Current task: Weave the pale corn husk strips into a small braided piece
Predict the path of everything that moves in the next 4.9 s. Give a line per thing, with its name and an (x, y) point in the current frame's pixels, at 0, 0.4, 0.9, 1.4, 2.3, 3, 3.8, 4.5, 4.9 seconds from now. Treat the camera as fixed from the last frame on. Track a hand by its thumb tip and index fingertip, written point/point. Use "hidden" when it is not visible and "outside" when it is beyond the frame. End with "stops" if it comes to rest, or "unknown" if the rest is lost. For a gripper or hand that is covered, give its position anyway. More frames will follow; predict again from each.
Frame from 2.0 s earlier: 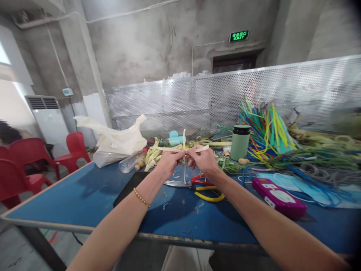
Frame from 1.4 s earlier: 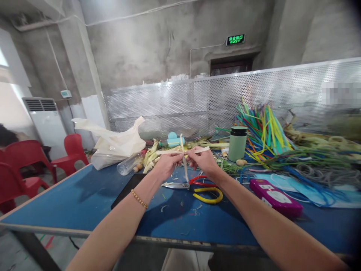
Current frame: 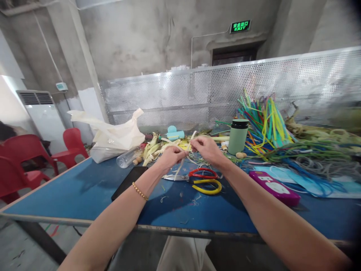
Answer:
left hand: (191, 152)/(182, 161) (193, 158)/(189, 161) (191, 153)/(187, 156) (193, 157)/(188, 160) (184, 149)/(184, 151) (188, 148)/(183, 154) (187, 148)/(184, 150) (186, 150)/(182, 146) (185, 149)/(181, 147)
right hand: (190, 141)/(192, 148) (187, 149)/(186, 151) (186, 145)/(186, 147) (185, 147)/(185, 150) (185, 151)/(185, 151) (186, 149)/(187, 150) (185, 149)/(185, 150) (182, 144)/(189, 149) (184, 144)/(187, 149)

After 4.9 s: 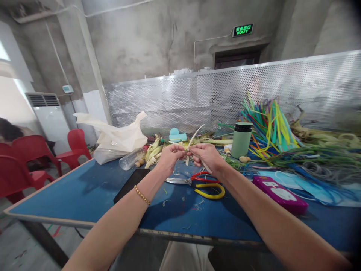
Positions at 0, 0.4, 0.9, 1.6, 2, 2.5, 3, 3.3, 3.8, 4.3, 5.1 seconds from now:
left hand: (188, 153)/(184, 150) (189, 155)/(190, 155) (186, 148)/(187, 150) (186, 147)/(184, 153) (185, 146)/(183, 152) (189, 148)/(188, 151) (187, 147)/(186, 150) (187, 147)/(185, 151) (189, 148)/(188, 153) (189, 149)/(188, 153) (192, 156)/(189, 159)

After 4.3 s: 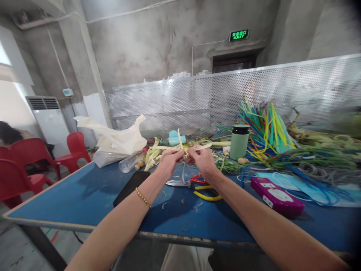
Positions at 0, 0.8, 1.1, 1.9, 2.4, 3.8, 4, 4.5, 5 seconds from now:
left hand: (187, 151)/(186, 155) (191, 158)/(187, 162) (191, 155)/(186, 161) (191, 157)/(186, 162) (191, 161)/(188, 164) (192, 158)/(188, 163) (188, 157)/(185, 161) (188, 161)/(184, 164) (183, 153)/(180, 154)
right hand: (186, 148)/(188, 153) (188, 152)/(190, 156) (188, 152)/(189, 155) (188, 152)/(190, 157) (194, 145)/(194, 145) (189, 151)/(190, 157) (191, 153)/(191, 160) (190, 156)/(190, 159) (197, 144)/(196, 146)

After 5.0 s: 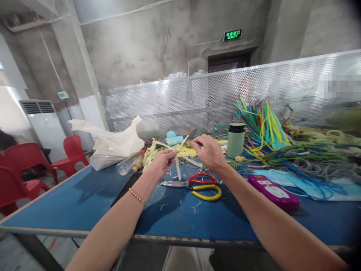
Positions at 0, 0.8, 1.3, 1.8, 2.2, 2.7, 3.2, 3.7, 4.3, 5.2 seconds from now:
left hand: (180, 153)/(177, 154) (182, 153)/(181, 154) (185, 154)/(182, 157) (183, 155)/(183, 153) (185, 159)/(185, 151) (184, 157)/(183, 151) (187, 157)/(185, 151) (186, 158)/(186, 151) (186, 154)/(187, 153) (181, 152)/(178, 153)
right hand: (194, 144)/(192, 146) (182, 156)/(183, 155) (181, 154)/(184, 158) (182, 153)/(184, 154) (180, 154)/(181, 155) (181, 154)/(183, 155) (180, 155)/(185, 155) (181, 155)/(186, 156) (180, 152)/(185, 155) (180, 153)/(180, 158)

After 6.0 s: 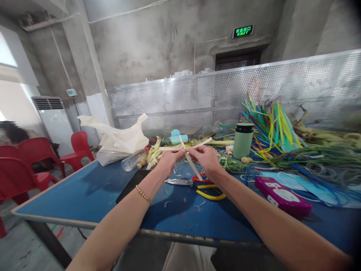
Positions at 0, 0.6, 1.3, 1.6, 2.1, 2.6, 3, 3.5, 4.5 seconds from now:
pale corn husk braid: (186, 151) (185, 150) (190, 152) (190, 153) (189, 154) (188, 158) (192, 157) (185, 153) (185, 151)
left hand: (189, 151)/(187, 152) (187, 150)/(186, 153) (193, 156)/(190, 158) (193, 154)/(191, 158) (192, 156)/(191, 159) (191, 162)/(190, 164) (195, 161)/(191, 166) (188, 153)/(184, 158) (189, 152)/(185, 154)
right hand: (187, 149)/(188, 153) (188, 149)/(188, 153) (188, 149)/(193, 153) (188, 149)/(192, 153) (187, 149)/(190, 154) (197, 142)/(197, 139) (191, 147)/(194, 154) (190, 152)/(187, 152) (188, 153)/(185, 155)

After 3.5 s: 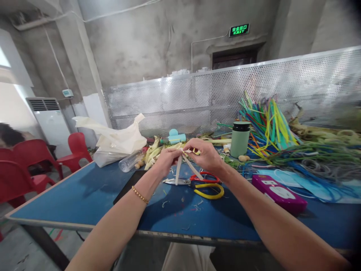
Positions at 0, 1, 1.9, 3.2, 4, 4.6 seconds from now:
pale corn husk braid: (182, 153) (182, 151) (184, 150) (177, 145) (179, 147) (183, 147)
left hand: (185, 153)/(181, 158) (186, 151)/(182, 154) (187, 150)/(185, 155) (175, 144)/(175, 144) (181, 146)/(179, 149) (183, 147)/(183, 149)
right hand: (187, 152)/(184, 152) (185, 153)/(182, 155) (185, 152)/(186, 154) (187, 152)/(179, 143) (184, 152)/(180, 152) (187, 146)/(186, 148)

